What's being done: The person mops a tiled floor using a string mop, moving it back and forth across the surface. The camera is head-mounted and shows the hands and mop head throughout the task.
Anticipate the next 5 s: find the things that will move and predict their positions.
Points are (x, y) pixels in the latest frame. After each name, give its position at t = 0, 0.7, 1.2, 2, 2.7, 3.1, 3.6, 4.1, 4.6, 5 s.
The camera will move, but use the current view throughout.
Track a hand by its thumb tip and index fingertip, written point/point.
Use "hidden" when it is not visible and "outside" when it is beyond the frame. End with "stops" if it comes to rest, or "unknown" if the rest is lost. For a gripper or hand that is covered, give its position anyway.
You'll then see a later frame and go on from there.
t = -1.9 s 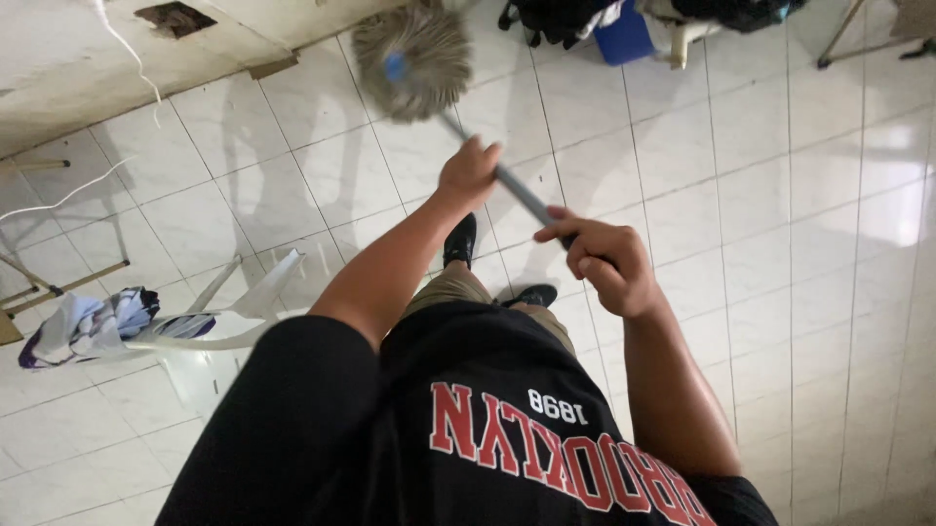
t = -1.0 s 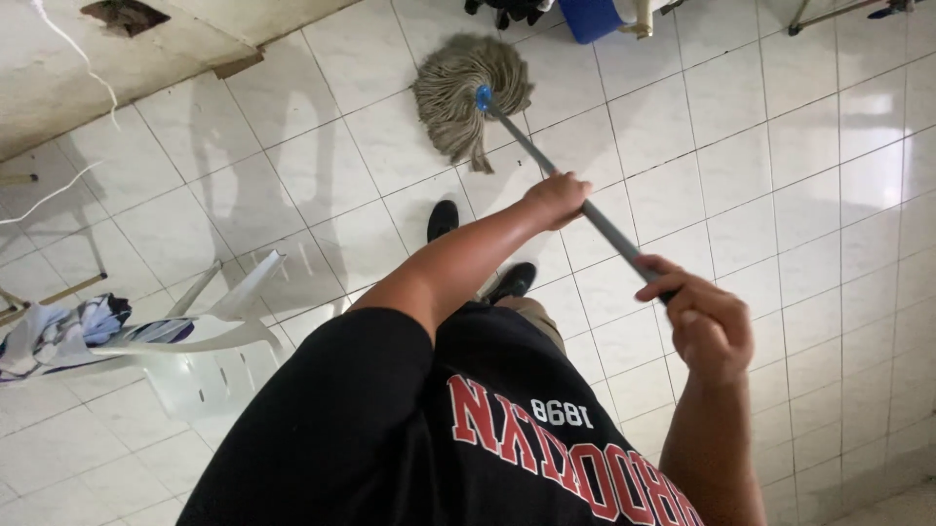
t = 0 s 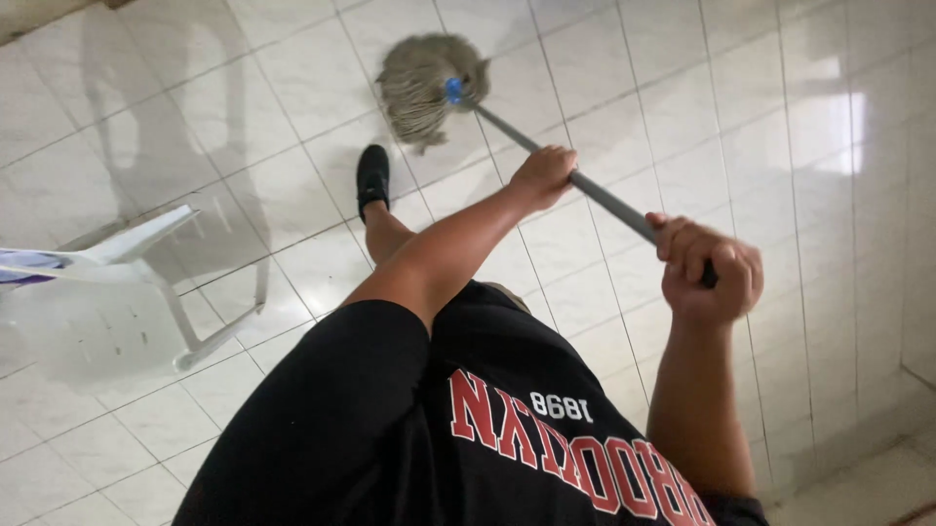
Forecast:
string mop with grey handle: (453, 91) (273, 161) (490, 109) (345, 131) (343, 150) (171, 193) (316, 156) (250, 231) (504, 296) (411, 294)
left hand: (577, 182)/(568, 174) (432, 210)/(429, 199) (610, 200)/(608, 201) (508, 202)/(501, 201) (494, 205)/(483, 213) (361, 241)/(355, 238) (446, 234)/(445, 231) (391, 273)/(392, 272) (567, 369)/(568, 367) (507, 335)/(505, 330)
right hand: (732, 247)/(703, 282) (563, 224)/(565, 250) (786, 279)/(766, 307) (634, 251)/(629, 248) (583, 265)/(589, 284) (407, 290)/(406, 274) (457, 325)/(459, 370) (482, 349)/(491, 373) (672, 522)/outside (631, 459)/(630, 487)

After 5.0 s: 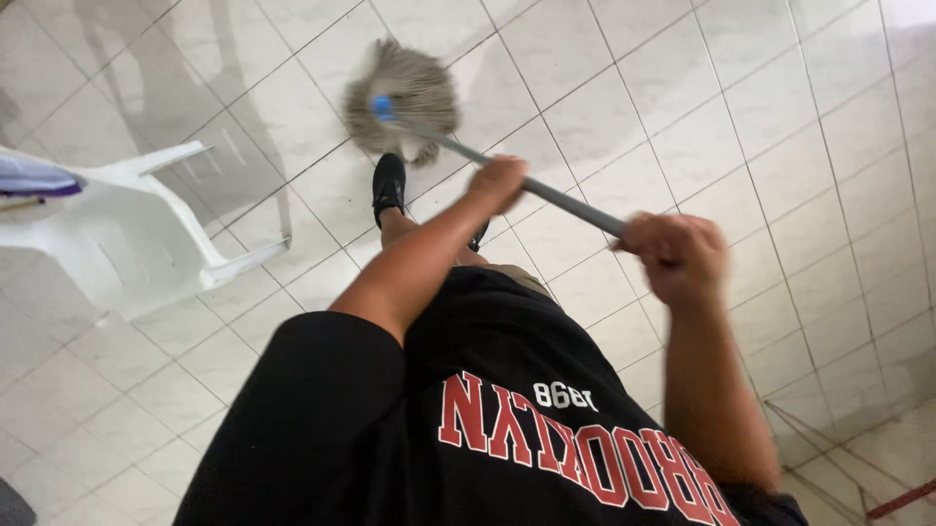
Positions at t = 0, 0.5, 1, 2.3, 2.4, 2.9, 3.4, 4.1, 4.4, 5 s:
string mop with grey handle: (383, 108) (378, 108) (405, 62) (483, 93) (466, 83) outside outside outside outside outside
left hand: (521, 187)/(518, 185) (532, 222)/(530, 216) (527, 218)/(527, 219) (583, 262)/(587, 257) (574, 244)/(574, 242) (454, 107)/(449, 76) (507, 134)/(518, 115) (428, 73)/(428, 64) (368, 59)/(364, 49) (571, 33)/(574, 23)
right hand: (668, 224)/(670, 259) (613, 305)/(652, 306) (584, 313)/(616, 330) (654, 371)/(672, 390) (712, 350)/(703, 381) (518, 106)/(515, 141) (597, 142)/(584, 166) outside/(511, 25) outside/(439, 1) (727, 10)/(714, 42)

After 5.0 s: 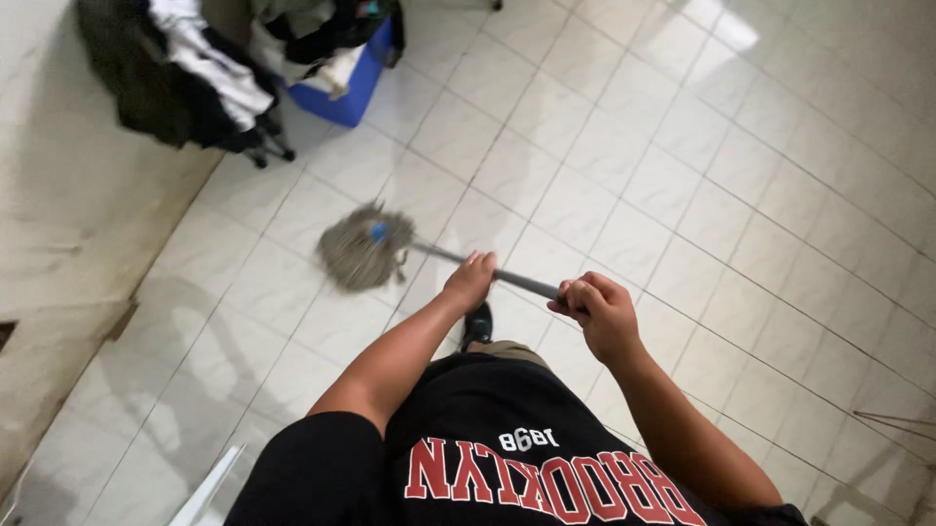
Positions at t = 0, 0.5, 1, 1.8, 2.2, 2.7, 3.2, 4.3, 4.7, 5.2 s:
string mop with grey handle: (379, 232) (418, 218) (351, 261) (389, 182) (316, 155) (427, 45) (253, 93) (245, 109) (326, 73) (367, 70)
left hand: (491, 276)/(489, 268) (524, 235)/(515, 233) (486, 259)/(483, 249) (501, 228)/(503, 220) (446, 220)/(451, 204) (524, 174)/(524, 161) (403, 185)/(399, 178) (388, 152)/(380, 159) (477, 141)/(468, 132) (479, 144)/(474, 139)
right hand: (575, 282)/(579, 303) (602, 195)/(611, 225) (576, 212)/(591, 227) (585, 201)/(579, 214) (524, 184)/(525, 191) (572, 123)/(574, 161) (437, 86)/(440, 107) (382, 20)/(401, 51) (525, 14)/(529, 51) (553, 23)/(561, 57)

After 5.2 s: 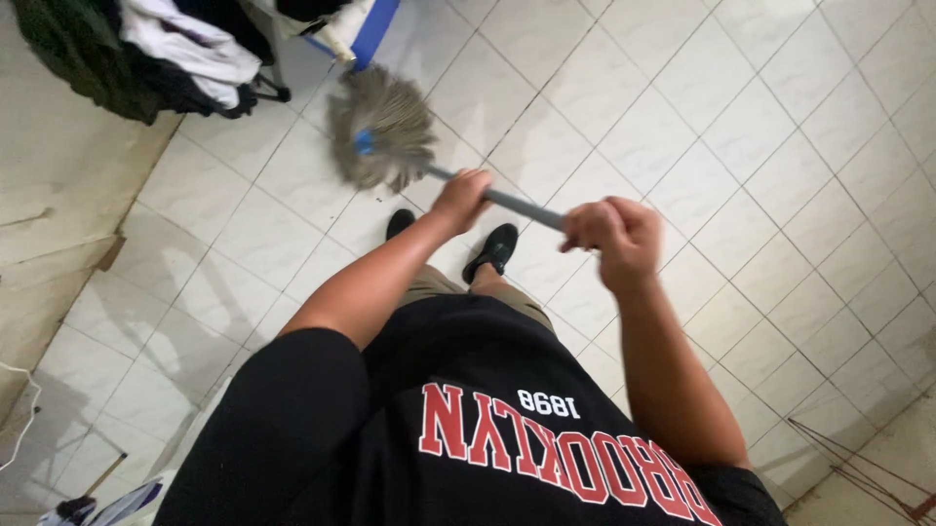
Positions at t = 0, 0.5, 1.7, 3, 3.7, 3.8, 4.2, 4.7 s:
string mop with grey handle: (364, 142) (541, 126) (640, 128) outside outside outside outside outside
left hand: (490, 201)/(486, 194) (645, 241)/(640, 232) (672, 273)/(668, 271) (692, 183)/(694, 177) (599, 56)/(598, 54) (604, 69)/(603, 71) (647, 131)/(640, 135) (668, 85)/(665, 86)
right hand: (593, 199)/(591, 240) (830, 293)/(822, 322) (837, 370)/(834, 395) (824, 215)/(836, 241) (734, 45)/(727, 87) (739, 71)/(740, 108) (783, 159)/(779, 193) (865, 89)/(877, 115)

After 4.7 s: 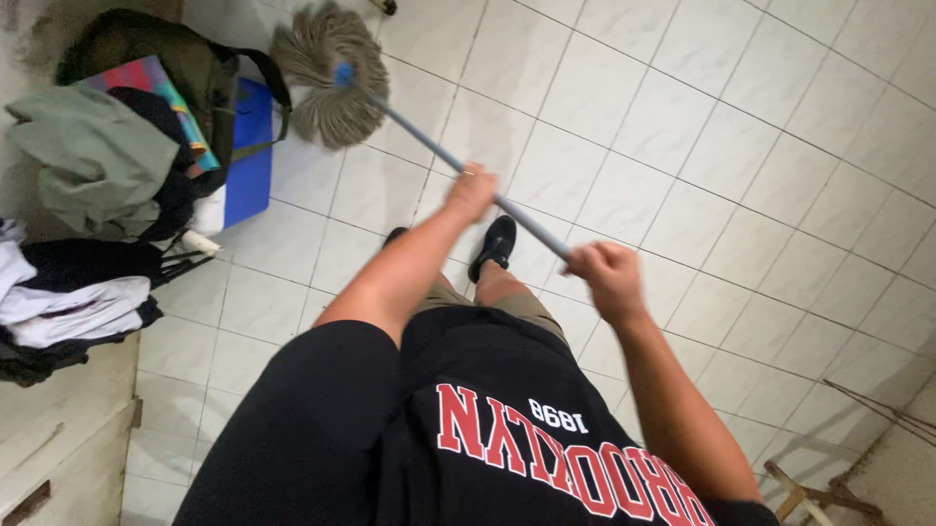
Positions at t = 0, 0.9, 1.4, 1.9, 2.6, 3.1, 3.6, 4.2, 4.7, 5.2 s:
string mop with grey handle: (344, 73) (488, 2) (556, 74) outside outside outside outside outside outside outside
left hand: (488, 190)/(488, 189) (545, 160)/(543, 157) (633, 251)/(633, 244) (566, 107)/(563, 95) (597, 172)/(591, 176) (564, 27)/(568, 19) (585, 139)/(579, 133) outside (747, 115)/(744, 118) outside
right hand: (578, 247)/(590, 276) (626, 238)/(629, 265) (794, 335)/(793, 365) (680, 168)/(685, 185) (716, 233)/(714, 259) (637, 39)/(637, 58) (705, 174)/(716, 200) outside outside outside

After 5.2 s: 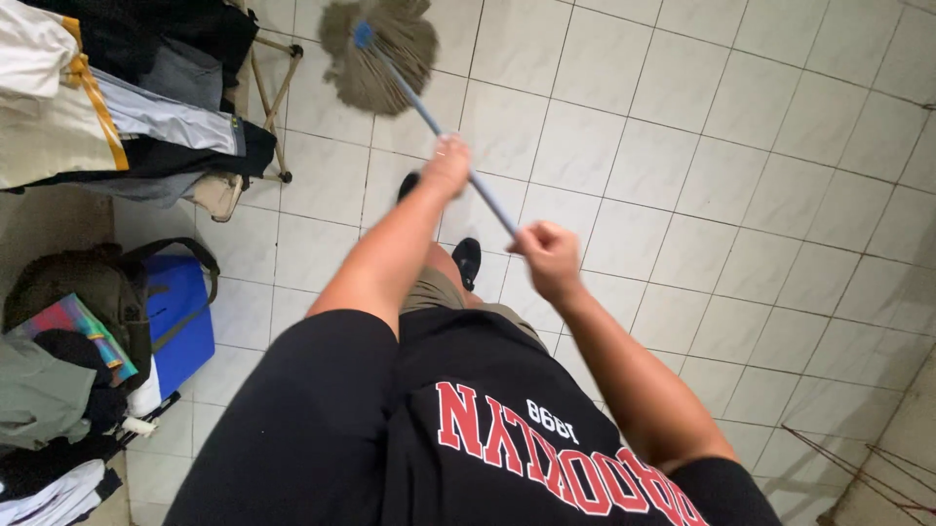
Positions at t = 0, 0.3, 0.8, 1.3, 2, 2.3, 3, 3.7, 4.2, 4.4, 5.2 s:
string mop with grey handle: (364, 35) (359, 10) outside outside outside outside outside outside (392, 4) (370, 12) outside
left hand: (459, 161)/(454, 146) (486, 169)/(489, 170) (505, 146)/(503, 148) (417, 77)/(418, 74) (508, 59)/(510, 66) (592, 87)/(593, 86) (583, 63)/(586, 67) (707, 50)/(707, 49) (544, 83)/(544, 79) (524, 112)/(521, 96) (657, 74)/(656, 69)
right hand: (511, 231)/(514, 251) (534, 233)/(546, 252) (551, 167)/(577, 201) (458, 73)/(467, 91) outside (777, 20)/(804, 47) (745, 21)/(751, 44) outside (704, 7)/(713, 25) (667, 52)/(677, 68) (812, 72)/(823, 101)

